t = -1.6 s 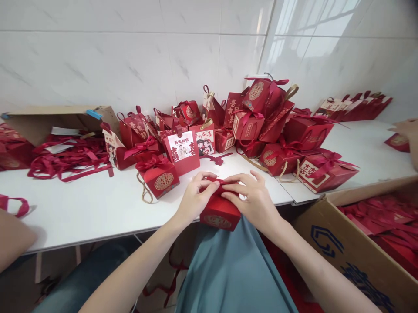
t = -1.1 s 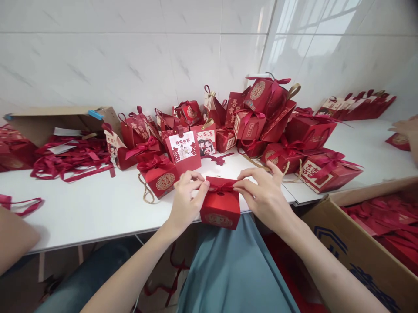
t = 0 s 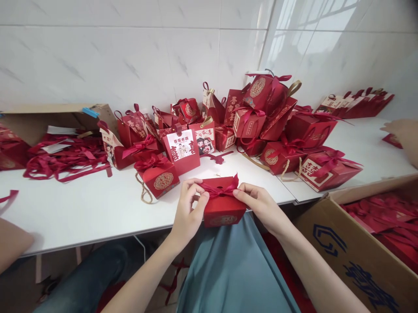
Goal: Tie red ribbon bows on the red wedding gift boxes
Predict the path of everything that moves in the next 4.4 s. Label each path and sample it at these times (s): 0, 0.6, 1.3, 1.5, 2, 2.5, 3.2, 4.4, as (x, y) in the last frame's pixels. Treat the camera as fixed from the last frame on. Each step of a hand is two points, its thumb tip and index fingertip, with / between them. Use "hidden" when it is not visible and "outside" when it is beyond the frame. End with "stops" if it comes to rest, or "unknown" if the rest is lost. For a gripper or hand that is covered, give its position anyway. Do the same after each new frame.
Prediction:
left hand: (205, 192)/(206, 200) (201, 192)/(202, 202) (207, 194)/(206, 196) (209, 195)/(221, 192) (210, 195)/(225, 192) (210, 197)/(228, 189) (210, 194)/(226, 185) (210, 190)/(203, 203)
right hand: (232, 189)/(241, 200) (238, 188)/(248, 201) (213, 178)/(214, 183) (215, 175)/(217, 181) (241, 177)/(247, 183) (213, 170)/(216, 169) (239, 177)/(252, 197) (239, 184)/(249, 196)

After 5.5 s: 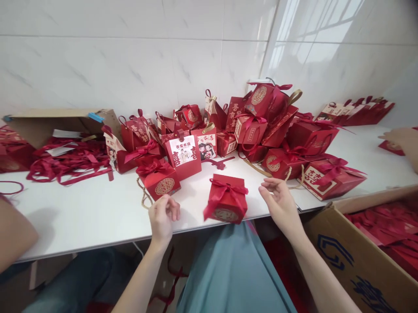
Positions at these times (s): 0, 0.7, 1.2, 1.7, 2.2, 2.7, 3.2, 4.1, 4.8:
red gift box with gold emblem and satin bow: (227, 199) (229, 199) (226, 195) (227, 196) (227, 199) (229, 199) (237, 194) (219, 197) (221, 200)
left hand: (169, 194)/(176, 206) (220, 204)/(224, 188) (213, 209)/(208, 186) unknown
right hand: (259, 185)/(263, 182) (241, 210)/(243, 186) (244, 199)/(247, 188) (241, 175)/(251, 192) (241, 181)/(246, 196) (247, 218)/(244, 172) (236, 214)/(264, 168) (224, 209)/(234, 171) (223, 205)/(232, 175)

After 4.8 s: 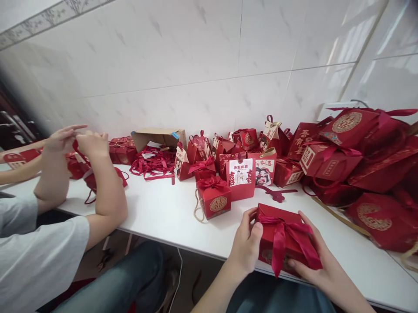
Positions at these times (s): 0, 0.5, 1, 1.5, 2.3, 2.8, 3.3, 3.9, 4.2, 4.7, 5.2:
red gift box with gold emblem and satin bow: (282, 240) (283, 239) (283, 239) (283, 240) (281, 240) (283, 239) (280, 235) (285, 232) (284, 232) (285, 233) (312, 248)
left hand: (260, 219)/(262, 209) (259, 219)/(261, 209) (259, 219)/(262, 209) (260, 221)/(262, 209) (260, 221)/(262, 209) (258, 219)/(261, 209) (254, 216)/(256, 207) (265, 211)/(253, 222) (262, 211)/(253, 225) (255, 206)/(252, 220) (291, 248)/(294, 251)
right hand: (288, 247)/(299, 212) (287, 249)/(299, 212) (287, 249)/(299, 212) (288, 250)/(299, 213) (287, 248)/(299, 213) (287, 250)/(299, 213) (297, 276)/(303, 210) (305, 214)/(317, 239) (307, 218)/(315, 241) (299, 255)/(307, 213) (313, 278)/(352, 227)

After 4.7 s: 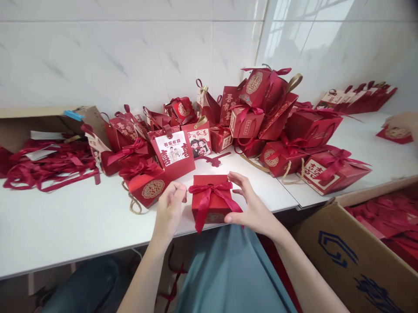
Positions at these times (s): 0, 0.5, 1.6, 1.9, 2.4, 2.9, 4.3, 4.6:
red gift box with gold emblem and satin bow: (212, 199) (223, 208) (245, 208) (242, 208) (238, 208) (238, 208) (250, 220) (254, 223)
left hand: (185, 185)/(185, 198) (206, 216)/(204, 219) (170, 224)/(94, 205) (174, 225)/(92, 210) (170, 227)/(145, 206) (166, 243)/(170, 290) (255, 260)/(273, 266) (260, 268)/(283, 278)
right hand: (221, 213)/(229, 174) (230, 226)/(247, 179) (244, 227)/(280, 182) (240, 226)/(274, 181) (238, 226)/(269, 182) (238, 228)/(266, 183) (252, 246)/(291, 196) (256, 248)/(298, 199)

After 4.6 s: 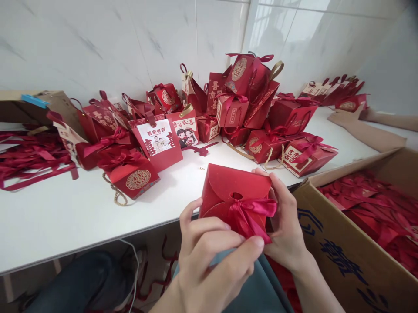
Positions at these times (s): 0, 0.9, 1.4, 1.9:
left hand: (238, 238)/(257, 243) (236, 242)/(255, 246) (236, 242)/(255, 246) (228, 236)/(245, 238)

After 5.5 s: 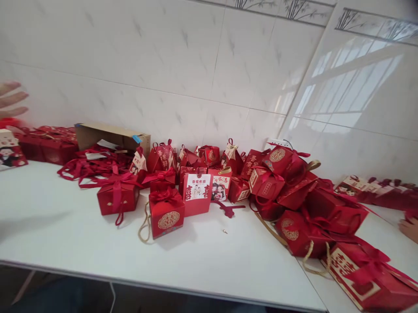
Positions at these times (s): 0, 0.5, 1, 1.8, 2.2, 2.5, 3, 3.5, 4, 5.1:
red gift box with gold rope handles and ribbon: (167, 213) (167, 213) (167, 213) (208, 252) (211, 248) (221, 261) (220, 258) (223, 270) (219, 262) (217, 259)

